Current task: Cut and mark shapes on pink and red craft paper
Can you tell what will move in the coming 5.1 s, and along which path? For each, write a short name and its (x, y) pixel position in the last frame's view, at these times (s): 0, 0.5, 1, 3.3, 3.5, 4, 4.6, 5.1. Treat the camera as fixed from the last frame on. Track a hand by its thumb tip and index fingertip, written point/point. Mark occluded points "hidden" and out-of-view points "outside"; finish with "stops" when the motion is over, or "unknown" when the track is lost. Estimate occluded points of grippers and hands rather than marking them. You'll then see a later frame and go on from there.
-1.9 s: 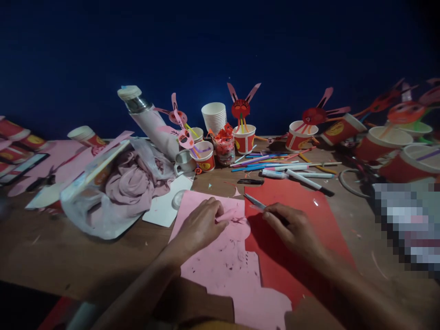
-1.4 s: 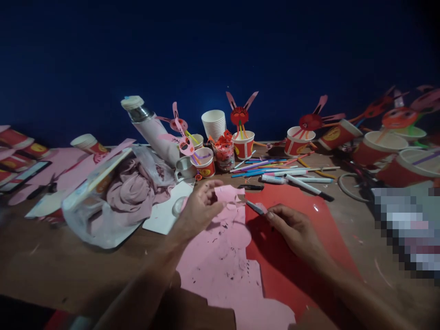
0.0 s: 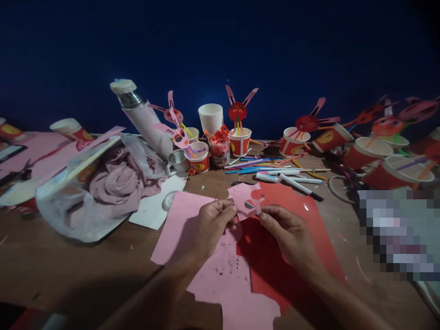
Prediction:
small pink paper piece with cut holes: (245, 200) (250, 205) (248, 203) (251, 211) (250, 214) (248, 217) stops
right hand: (261, 214)/(257, 214) (264, 213)/(264, 217) (264, 212)/(266, 216) (258, 219)/(257, 227) (256, 220)/(256, 228) (254, 221)/(254, 228) (255, 222)/(256, 230) (253, 223)/(252, 229)

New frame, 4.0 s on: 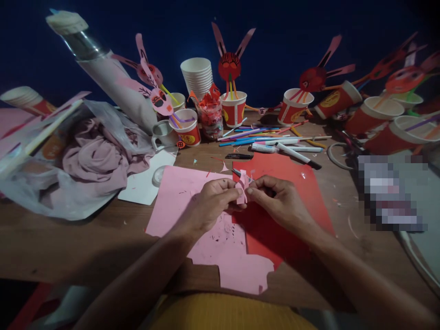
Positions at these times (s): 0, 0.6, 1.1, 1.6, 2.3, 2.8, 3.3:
black-handled scissors: (250, 182) (251, 182) (251, 182) (257, 183) (255, 184) (259, 185) (259, 186)
small pink paper piece with cut holes: (243, 186) (242, 186) (240, 185) (245, 177) (244, 179) (247, 184) (247, 184)
left hand: (247, 191)/(243, 195) (248, 191)/(243, 194) (248, 190)/(239, 195) (237, 181)/(234, 184) (238, 182)/(234, 185) (235, 186)/(234, 192) (238, 186)/(235, 194)
right hand: (249, 189)/(250, 196) (251, 190)/(251, 198) (248, 192)/(248, 197) (267, 172)/(263, 179) (252, 184)/(251, 202) (246, 194)/(245, 201) (246, 195)/(247, 203)

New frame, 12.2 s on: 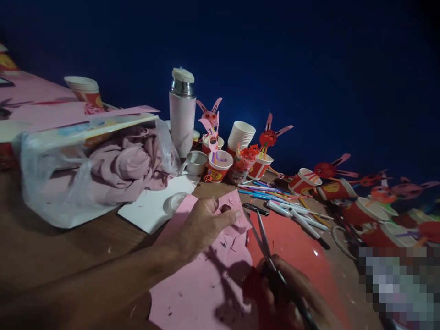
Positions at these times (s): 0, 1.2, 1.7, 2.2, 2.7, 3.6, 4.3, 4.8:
black-handled scissors: (269, 259) (274, 274) (275, 276) (274, 275) (273, 275) (271, 250) (281, 257) (281, 257)
small pink paper piece with cut holes: (232, 214) (244, 228) (245, 230) (244, 231) (244, 230) (247, 237) (253, 268) (255, 265)
left hand: (240, 212)/(240, 221) (252, 229)/(259, 243) (254, 231)/(259, 239) (252, 231)/(256, 243) (251, 233)/(253, 246) (261, 244)/(249, 251) (265, 274)/(258, 280) (263, 272)/(249, 273)
right hand: (286, 306)/(269, 292) (280, 324)/(267, 288) (281, 320)/(266, 283) (279, 328)/(262, 288) (278, 326)/(264, 288) (291, 274)/(280, 267) (266, 288)/(270, 305) (269, 288)/(275, 305)

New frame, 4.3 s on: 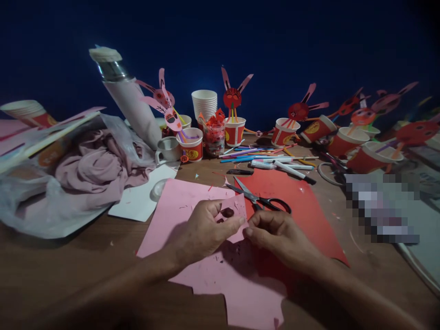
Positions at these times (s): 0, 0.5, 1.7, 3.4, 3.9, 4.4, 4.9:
black-handled scissors: (256, 202) (256, 202) (256, 200) (269, 199) (247, 216) (243, 223) (240, 223)
small pink paper piece with cut holes: (232, 217) (234, 215) (216, 195) (204, 202) (200, 198) (205, 200) (207, 202)
left hand: (242, 218)/(239, 225) (240, 217)/(234, 223) (220, 197)/(213, 202) (213, 197)/(209, 206) (210, 191)/(214, 197) (214, 196)/(213, 203) (217, 198)/(217, 202)
right hand: (244, 228)/(251, 239) (246, 227)/(255, 238) (274, 219)/(270, 212) (274, 207)/(268, 200) (259, 252)/(253, 244) (262, 269)/(248, 243) (251, 269)/(248, 254)

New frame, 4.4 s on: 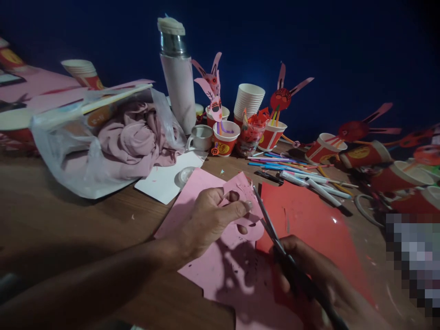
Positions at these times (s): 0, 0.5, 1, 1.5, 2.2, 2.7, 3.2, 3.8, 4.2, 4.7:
small pink paper piece with cut holes: (242, 205) (243, 208) (243, 208) (242, 208) (242, 208) (241, 207) (243, 211) (246, 212) stops
left hand: (254, 203)/(250, 210) (256, 206)/(255, 211) (256, 207)/(256, 210) (254, 208)/(255, 212) (253, 206)/(250, 210) (255, 206)/(249, 209) (254, 210)/(250, 207) (255, 215)/(253, 214) stops
right hand: (294, 303)/(276, 264) (284, 301)/(276, 278) (284, 305)/(279, 281) (302, 295)/(276, 280) (301, 289)/(275, 271) (295, 288)/(274, 269) (290, 289)/(266, 266) (287, 286)/(264, 257) (286, 290)/(267, 267) (293, 290)/(270, 267)

